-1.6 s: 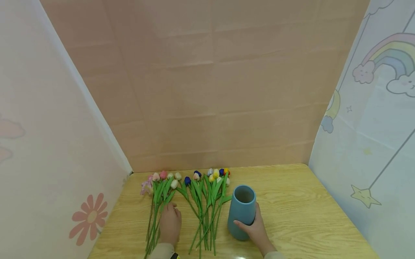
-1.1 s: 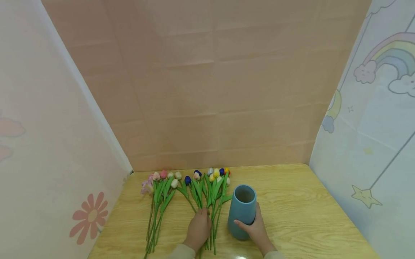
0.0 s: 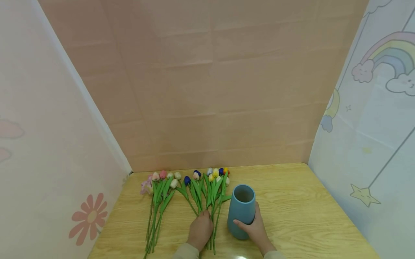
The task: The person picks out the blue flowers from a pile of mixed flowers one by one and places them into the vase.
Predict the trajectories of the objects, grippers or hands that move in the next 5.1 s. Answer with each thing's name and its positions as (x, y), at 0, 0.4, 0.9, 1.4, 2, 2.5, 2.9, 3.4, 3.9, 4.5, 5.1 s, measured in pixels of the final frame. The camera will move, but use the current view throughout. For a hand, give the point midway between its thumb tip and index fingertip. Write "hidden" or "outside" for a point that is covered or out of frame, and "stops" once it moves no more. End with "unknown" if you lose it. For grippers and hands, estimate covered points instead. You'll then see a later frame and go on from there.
orange-red tulip: (219, 194) (219, 194) (219, 194) (219, 194) (219, 194) (219, 194) (219, 194) (217, 196) (215, 195) (177, 183) (164, 199)
left hand: (211, 223) (213, 218) (212, 215) (209, 212) (210, 221) (212, 219) (222, 222) (221, 221) (215, 211) (179, 198) (165, 216)

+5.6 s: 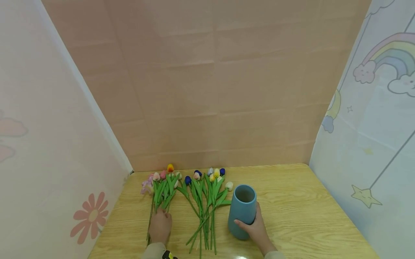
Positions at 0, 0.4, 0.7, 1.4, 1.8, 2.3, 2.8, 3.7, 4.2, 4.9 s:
cream tulip: (215, 207) (215, 207) (215, 207) (212, 204) (212, 203) (192, 191) (163, 192) (162, 200) stops
left hand: (167, 217) (189, 211) (205, 216) (208, 218) (208, 215) (192, 203) (164, 201) (162, 216) (161, 213) (206, 217)

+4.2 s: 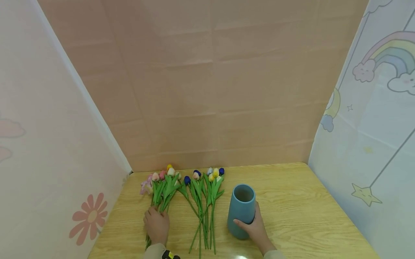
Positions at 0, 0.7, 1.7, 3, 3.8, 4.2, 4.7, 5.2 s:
pale yellow tulip: (213, 199) (213, 199) (213, 200) (167, 187) (161, 199) stops
left hand: (160, 213) (205, 217) (214, 224) (168, 201) (160, 214) (164, 212) (194, 216) (215, 227)

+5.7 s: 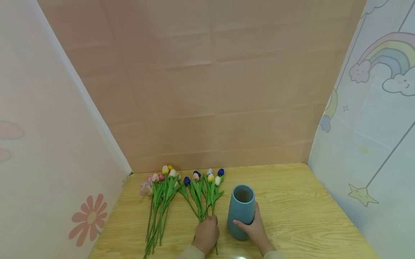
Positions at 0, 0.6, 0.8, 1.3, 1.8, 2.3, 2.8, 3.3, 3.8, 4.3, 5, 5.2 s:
yellow and white tulip: (213, 206) (207, 204) (206, 205) (200, 201) (177, 187) (157, 195) (157, 200) stops
left hand: (219, 230) (211, 221) (209, 219) (201, 214) (180, 202) (160, 207) (158, 214) (162, 211) (181, 207) (207, 222) (204, 222) (200, 218)

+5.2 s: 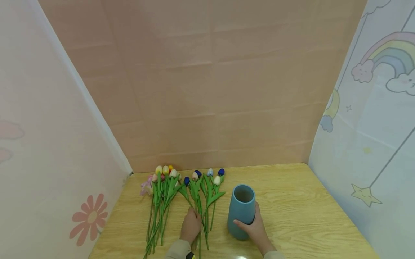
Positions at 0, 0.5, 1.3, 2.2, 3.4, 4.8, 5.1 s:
pale pink tulip: (196, 202) (191, 200) (162, 190) (162, 198) stops
white tulip: (208, 205) (208, 205) (208, 205) (208, 205) (208, 205) (174, 182) (169, 191)
left hand: (201, 218) (192, 212) (164, 204) (159, 212) (206, 219) (175, 196) (168, 202)

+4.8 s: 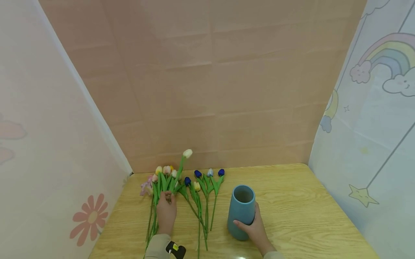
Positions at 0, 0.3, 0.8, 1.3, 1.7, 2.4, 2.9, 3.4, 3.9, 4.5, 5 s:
white tulip: (174, 182) (169, 191) (174, 202) stops
light blue tulip: (207, 197) (207, 197) (207, 197) (207, 197) (207, 197) (207, 197) (207, 197) (208, 198) (204, 197) (199, 187) (196, 177)
left hand: (175, 196) (169, 202) (173, 213) (176, 212) (188, 208) (210, 220) (209, 217) (209, 216) (205, 206) (201, 201) (197, 197)

